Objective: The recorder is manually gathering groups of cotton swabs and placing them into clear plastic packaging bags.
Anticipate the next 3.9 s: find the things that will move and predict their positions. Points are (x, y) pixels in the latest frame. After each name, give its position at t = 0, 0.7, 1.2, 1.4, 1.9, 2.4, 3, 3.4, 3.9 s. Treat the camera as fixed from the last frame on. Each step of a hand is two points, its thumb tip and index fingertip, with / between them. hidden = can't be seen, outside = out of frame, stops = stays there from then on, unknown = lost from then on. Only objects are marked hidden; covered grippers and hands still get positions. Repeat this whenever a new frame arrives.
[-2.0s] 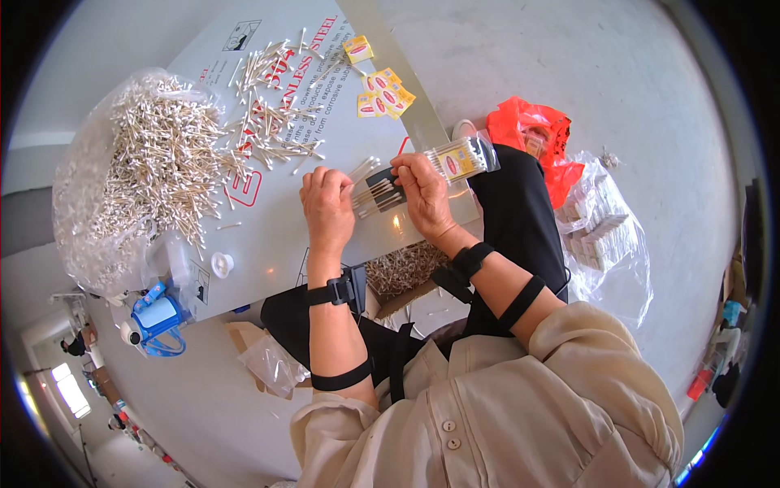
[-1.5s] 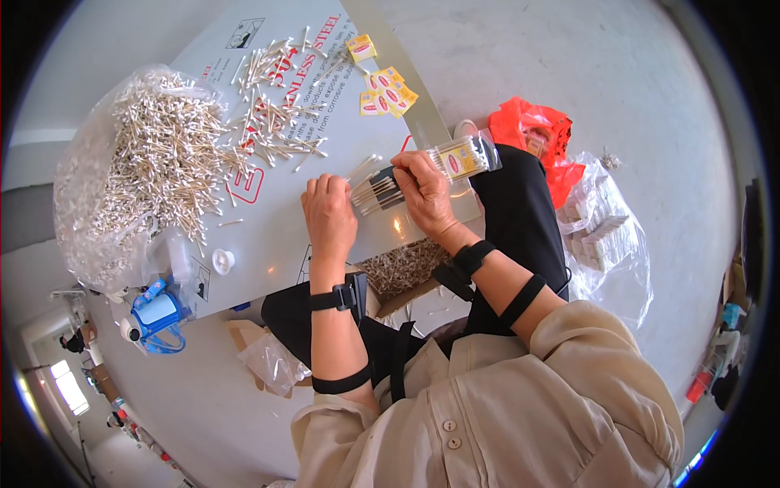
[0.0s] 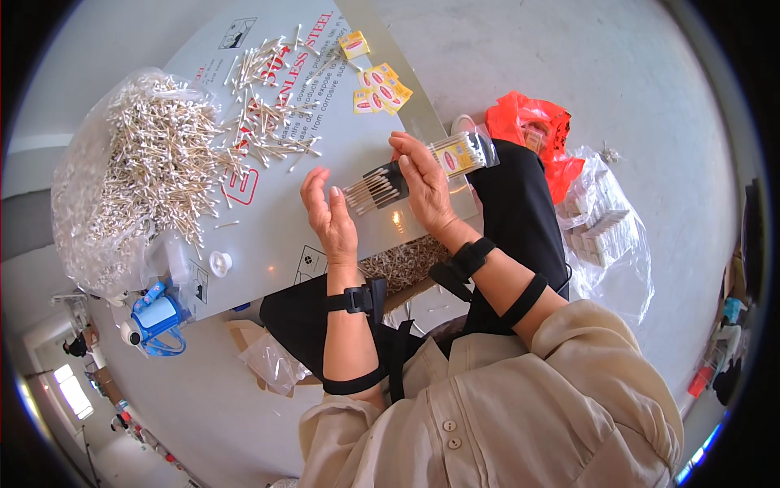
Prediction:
single cotton swab: hidden hidden hidden hidden hidden hidden (332, 159) (338, 165) (360, 175)
left hand: (343, 185)/(335, 170) (354, 183)/(353, 180) (358, 183)/(355, 181) (352, 201)/(348, 200) (352, 176)/(354, 170) (295, 175)/(287, 165) (313, 161)/(308, 143) (339, 170)/(335, 163) (323, 170)/(321, 162)
right hand: (399, 159)/(393, 146) (412, 175)/(411, 186) (407, 173)/(413, 193) (416, 167)/(417, 190) (413, 167)/(414, 188) (412, 170)/(414, 191) stops

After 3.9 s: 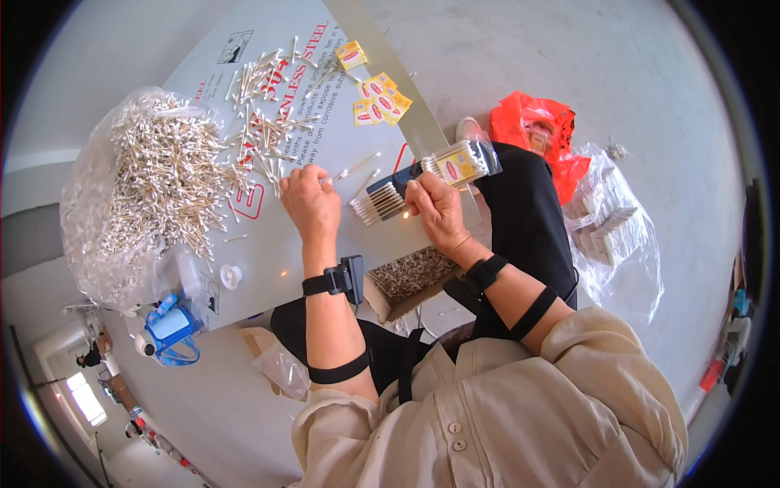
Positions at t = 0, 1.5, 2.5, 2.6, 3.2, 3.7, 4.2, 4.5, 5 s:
single cotton swab: hidden (284, 184) (284, 184) (284, 184) (286, 183) (328, 187) (328, 187) (334, 179) (363, 189)
left hand: (328, 182)/(325, 174) (364, 190)/(363, 189) (365, 187)/(363, 185) (362, 186)/(359, 185) (290, 195)/(285, 199) (297, 188)/(291, 190) (327, 224)/(322, 223) (327, 189)/(323, 188) (294, 193)/(291, 193)

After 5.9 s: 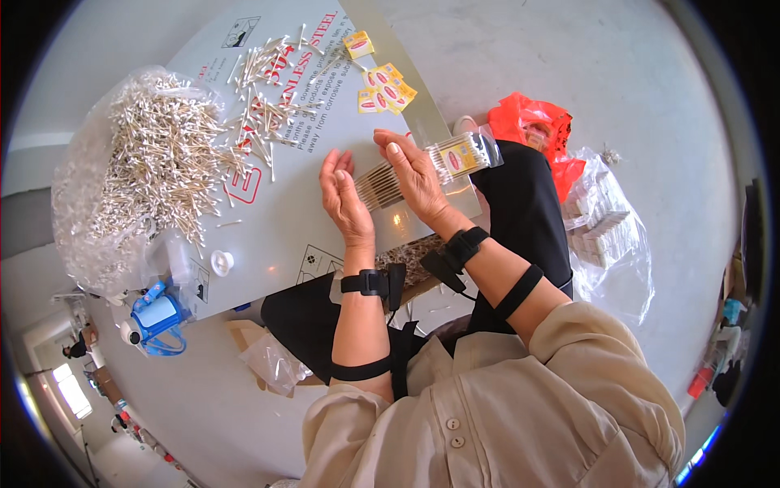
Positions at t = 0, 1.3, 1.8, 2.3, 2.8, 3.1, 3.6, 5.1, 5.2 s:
left hand: (335, 170)/(333, 151) (400, 211)/(366, 173) (403, 209)/(366, 172) unknown
right hand: (391, 145)/(377, 138) (407, 173)/(404, 167) (410, 196)/(411, 195) (410, 192)/(408, 188) (406, 187)/(403, 180) (405, 188)/(403, 180) (403, 186)/(403, 177) (393, 160)/(390, 158) (392, 159)/(390, 157)

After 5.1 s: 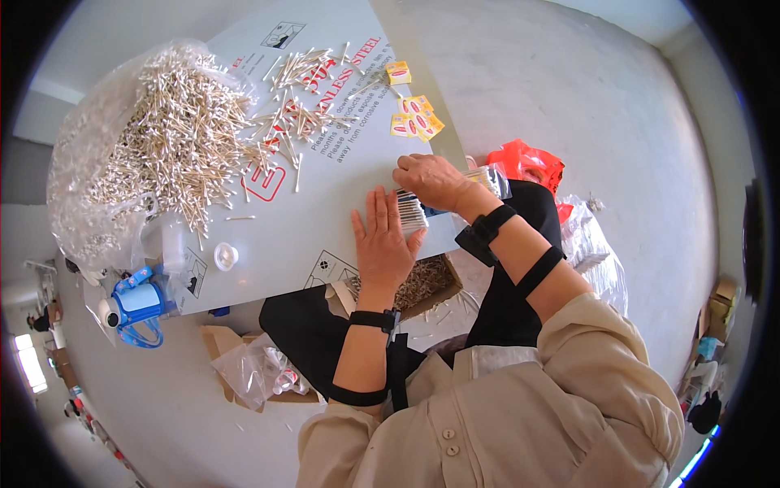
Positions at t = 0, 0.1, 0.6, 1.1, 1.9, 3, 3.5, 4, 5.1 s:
clear swab packet with yellow label: (486, 182) (486, 182) (486, 182) (486, 182) (486, 182) (486, 189) (491, 182) (498, 179) (516, 174)
bunch of aligned cotton swabs: (408, 212) (409, 210) (403, 209) (417, 202) (420, 200) (439, 193) (434, 197) (432, 196) (440, 195)
left hand: (421, 229)/(390, 193) (419, 229)/(389, 194) (375, 194)/(357, 172) (402, 189)/(385, 167) (426, 226)/(404, 186) (440, 209)/(416, 174) (414, 184)/(399, 162) (413, 184)/(397, 164) (421, 181)/(404, 163)
right hand: (411, 184)/(409, 182) (410, 183)/(410, 180) (417, 186)/(415, 167) (426, 181)/(422, 163) (439, 214)/(431, 180) (460, 196)/(463, 162) (478, 173)/(473, 163) (481, 174)/(473, 166) (483, 168)/(464, 160)

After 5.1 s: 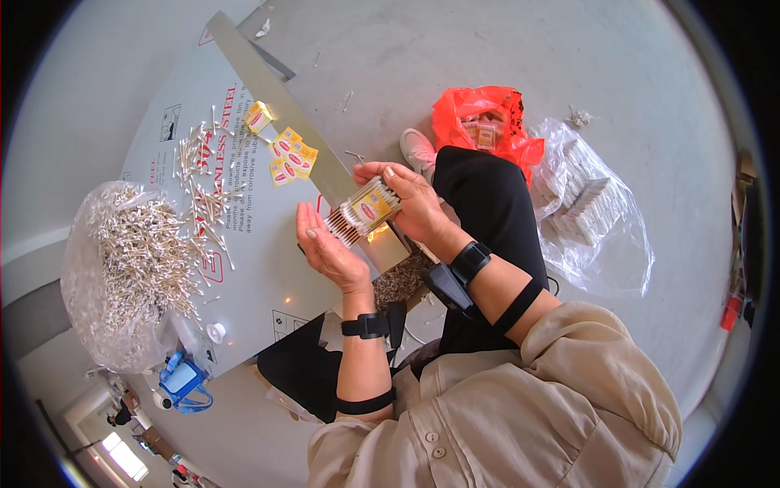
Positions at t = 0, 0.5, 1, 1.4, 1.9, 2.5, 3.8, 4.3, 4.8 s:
clear swab packet with yellow label: (373, 204) (373, 205) (374, 203) (381, 199) (380, 199) (388, 191) (377, 206) stops
bunch of aligned cotton swabs: (345, 224) (366, 208) hidden hidden hidden hidden hidden hidden hidden
left hand: (307, 230)/(302, 205) (316, 221)/(311, 195) (332, 231)/(316, 206) (332, 231)/(315, 207) (332, 230)/(317, 206) (333, 222)/(329, 195) (333, 239)/(330, 208) (326, 231)/(326, 209) (364, 241)/(341, 218)
right hand: (385, 168)/(364, 168) (392, 161)/(366, 163) (375, 189)/(379, 163) (397, 161)/(384, 148) (379, 183)/(382, 160) (372, 191)/(375, 171) (379, 173)/(365, 151) stops

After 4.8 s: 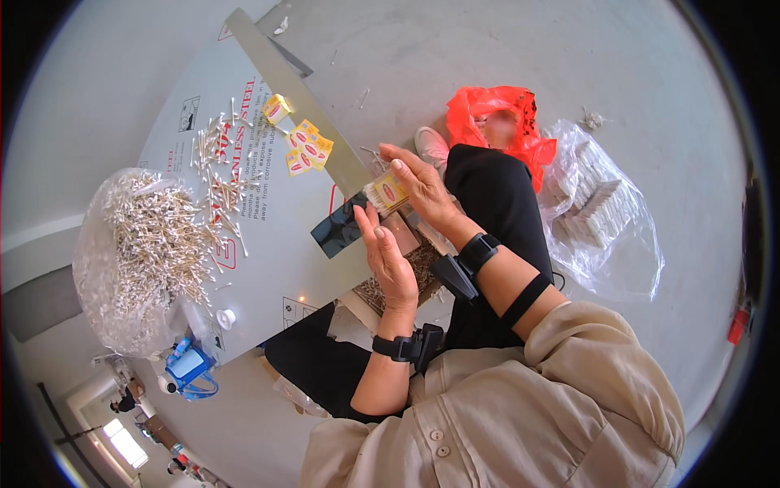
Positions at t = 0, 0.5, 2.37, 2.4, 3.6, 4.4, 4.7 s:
clear swab packet with yellow label: (388, 192) (388, 191) (387, 192) (387, 193) (432, 179) (381, 249) (378, 247)
left hand: (375, 229)/(354, 208) (340, 221)/(338, 200) (343, 219)/(336, 198) (341, 217)/(336, 198) (390, 199)/(380, 173) (373, 266)/(369, 267) (370, 260)/(366, 262)
right hand: (394, 162)/(382, 149) (393, 162)/(379, 151) (393, 162)/(378, 152) (392, 163)/(376, 153) (440, 142)/(433, 137) (390, 219)/(389, 218) (386, 242)/(387, 229)

